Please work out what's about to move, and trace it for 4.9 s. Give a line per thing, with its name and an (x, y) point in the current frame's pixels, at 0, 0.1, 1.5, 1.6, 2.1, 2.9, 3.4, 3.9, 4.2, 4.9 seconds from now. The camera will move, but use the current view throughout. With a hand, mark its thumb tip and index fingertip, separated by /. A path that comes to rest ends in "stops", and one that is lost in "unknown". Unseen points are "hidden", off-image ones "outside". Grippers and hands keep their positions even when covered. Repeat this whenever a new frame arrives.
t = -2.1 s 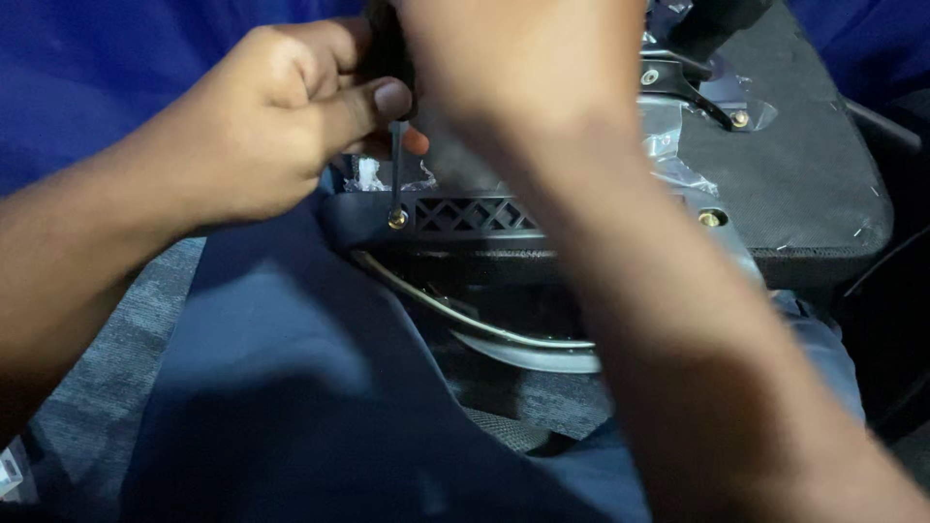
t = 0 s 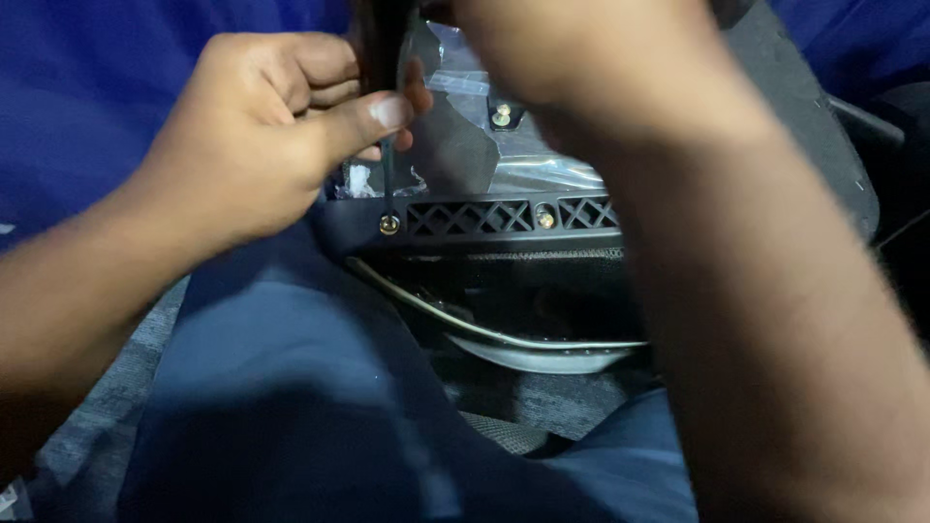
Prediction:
black-handled screwdriver: (384, 61) (382, 58) (353, 43) (346, 53) (337, 59) (317, 37) (334, 47) (350, 32) (335, 39) (320, 43)
left hand: (401, 108)/(418, 86) (400, 108)/(421, 89) (367, 126)/(360, 119) (364, 127)/(356, 127) (368, 124)/(368, 130) (356, 114)/(356, 120) (358, 129)/(383, 116) (371, 110)/(370, 112) (352, 115)/(372, 118) (341, 114)/(352, 113)
right hand: outside/(450, 32) outside/(446, 33) outside (320, 6)/outside outside outside outside outside outside outside

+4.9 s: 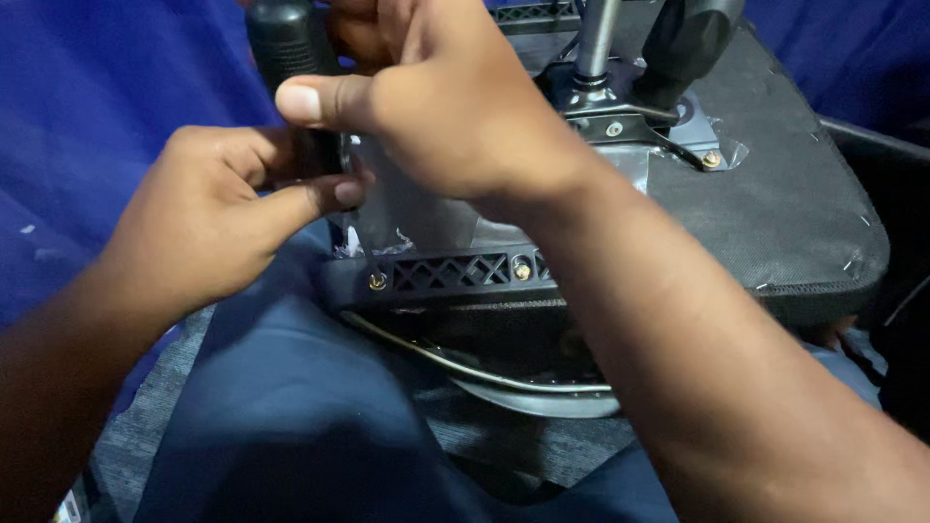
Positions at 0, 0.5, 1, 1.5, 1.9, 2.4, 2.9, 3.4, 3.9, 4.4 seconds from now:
black-handled screwdriver: (320, 138) (334, 137) (379, 112) (463, 90) (470, 117) (480, 122) (502, 124) (525, 135) (524, 135) (508, 127)
left hand: (344, 189)/(355, 186) (350, 190)/(369, 193) (388, 163)/(412, 152) (509, 146)/(469, 104) (510, 178)/(474, 145) (523, 183)/(484, 149) (528, 178)/(514, 170) (538, 190)/(539, 161) (549, 197)/(519, 170) (532, 184)/(509, 154)
right hand: (287, 100)/(289, 40) (298, 101)/outside (342, 60)/(361, 25) (467, 12)/(470, 18) (484, 77)/outside (496, 90)/outside (486, 87)/outside (493, 86)/(508, 10) (462, 85)/(557, 35) (454, 67)/(545, 14)

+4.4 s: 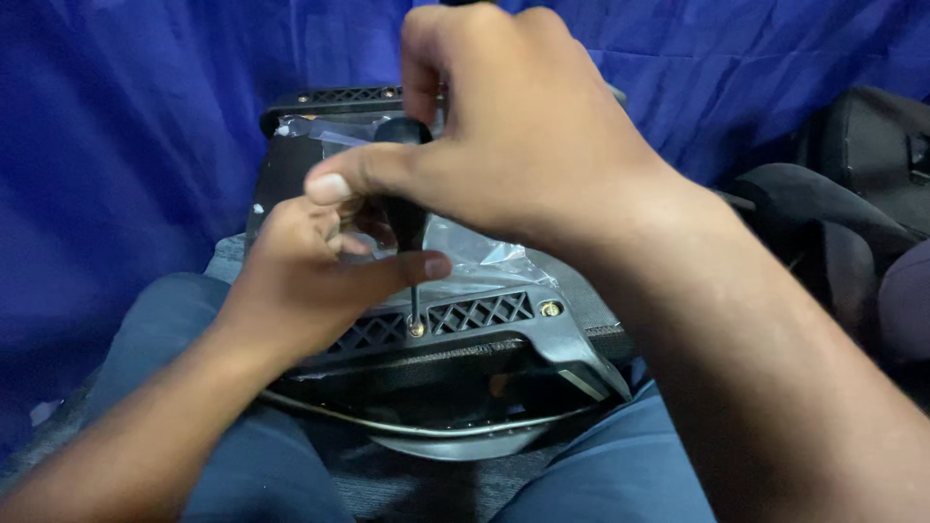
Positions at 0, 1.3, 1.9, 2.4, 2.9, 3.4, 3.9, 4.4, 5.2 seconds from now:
black-handled screwdriver: (407, 218) (418, 218) (417, 226) (420, 227) (425, 222) (430, 220) (434, 227) (431, 222) (656, 256)
black office chair: (477, 244) (477, 244) (477, 244) (477, 244) (477, 244) (477, 244) (477, 244) (477, 244) (506, 227)
left hand: (434, 263)/(412, 236) (442, 263)/(450, 249) (439, 280)/(430, 257) (435, 287)/(427, 279) (442, 284)/(450, 278) (439, 277)/(440, 255) (436, 278)/(457, 265) (393, 381)/(384, 298) (335, 358)/(346, 256)
right hand: (351, 178)/(427, 130) (361, 166)/(388, 142) (403, 208)/(382, 120) (389, 202)/(383, 113) (390, 183)/(404, 104) (385, 186)/(400, 103) (415, 192)/(413, 108) (408, 245)/(422, 168) (623, 281)/(672, 254)

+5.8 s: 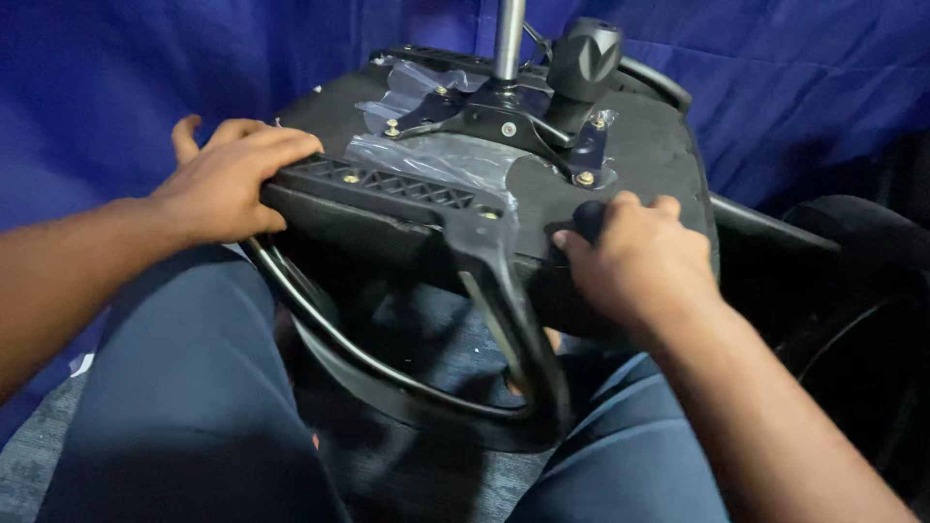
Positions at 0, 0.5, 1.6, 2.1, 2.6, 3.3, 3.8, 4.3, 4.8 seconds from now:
black-handled screwdriver: (590, 221) (579, 266) (529, 270) (566, 119) (475, 105) (477, 105) (463, 113) (478, 98) (495, 83)
black office chair: (487, 177) (494, 204) (482, 203) (481, 200) (492, 189) stops
left hand: (281, 231)/(316, 151) (274, 269)/(312, 195) (402, 268)/(307, 233) (468, 289)/(450, 247) (459, 224)/(472, 214) (465, 230)/(471, 218) (461, 233)/(471, 229) (473, 191)/(483, 175) (502, 124)/(487, 134)
right hand: (560, 240)/(621, 224) (553, 280)/(606, 264) (521, 285)/(559, 264) (552, 71)/(528, 55) (511, 31)/outside (528, 32)/outside (485, 58)/outside (516, 0)/outside outside

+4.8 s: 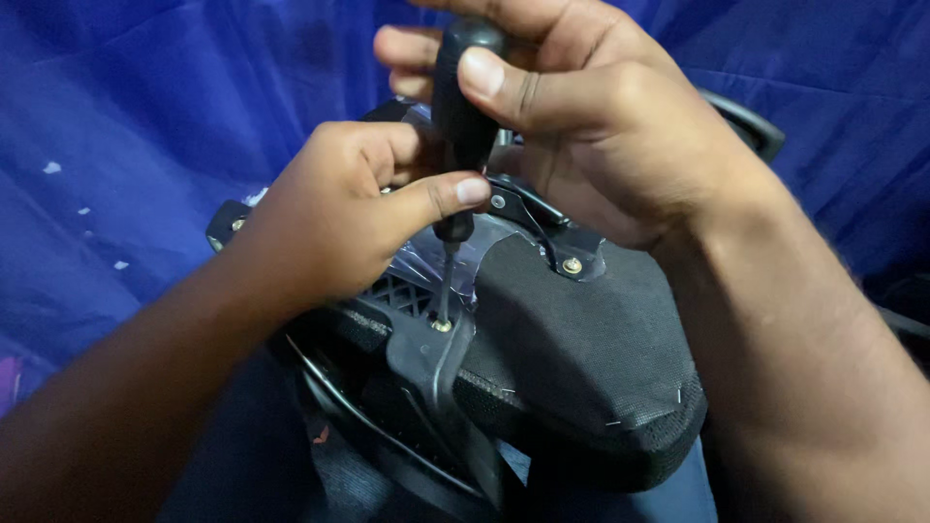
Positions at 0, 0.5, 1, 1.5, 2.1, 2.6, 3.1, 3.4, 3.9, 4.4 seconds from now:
black-handled screwdriver: (462, 153) (455, 147) (440, 156) (421, 164) (443, 162) (407, 156) (411, 155) (422, 164) (432, 168) (461, 162)
left hand: (477, 193)/(473, 196) (475, 215)/(460, 215) (456, 218)/(453, 205) (450, 228)/(432, 213) (433, 226)/(428, 230) (439, 226)/(413, 245) (451, 221)/(439, 233) (463, 223)/(445, 249) (461, 226)/(443, 237) (470, 235)/(438, 257)
right hand: (468, 72)/(434, 16) (461, 49)/(432, 50) (441, 81)/(456, 78) (426, 106)/(445, 104) (404, 73)/(414, 96) (435, 108)/(420, 99) (417, 111)/(419, 102) (437, 115)/(441, 74) (415, 131)/(431, 55) (411, 110)/(440, 32)

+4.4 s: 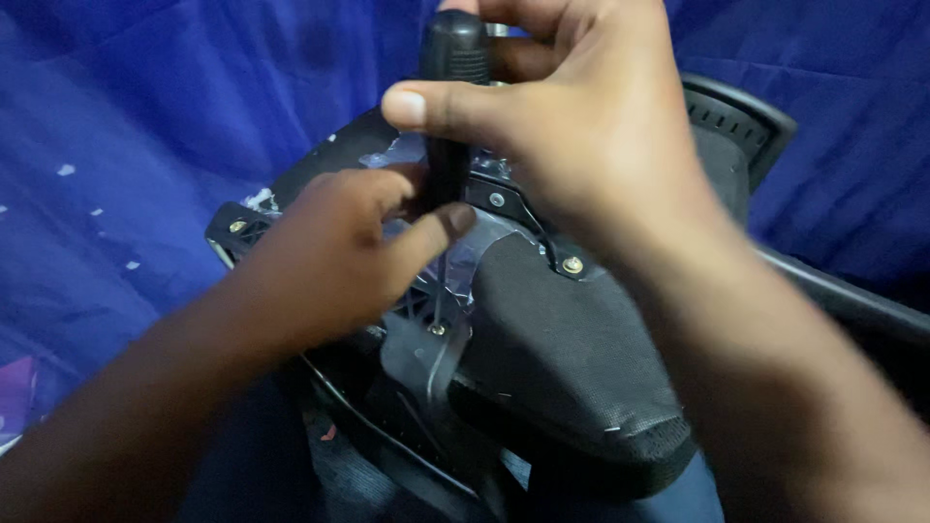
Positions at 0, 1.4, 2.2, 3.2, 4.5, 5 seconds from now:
black-handled screwdriver: (449, 157) (435, 151) (432, 151) (447, 155) (418, 161) (428, 157)
left hand: (462, 231)/(431, 254) (467, 218)/(424, 241) (465, 217)/(418, 246) (464, 221)/(457, 239) (451, 232)/(449, 235) (462, 225)/(444, 232)
right hand: (392, 104)/(421, 22) (448, 87)/(361, 16) (454, 85)/(388, 30) (428, 101)/(411, 32) (381, 130)/(386, 11) (398, 119)/(398, 5)

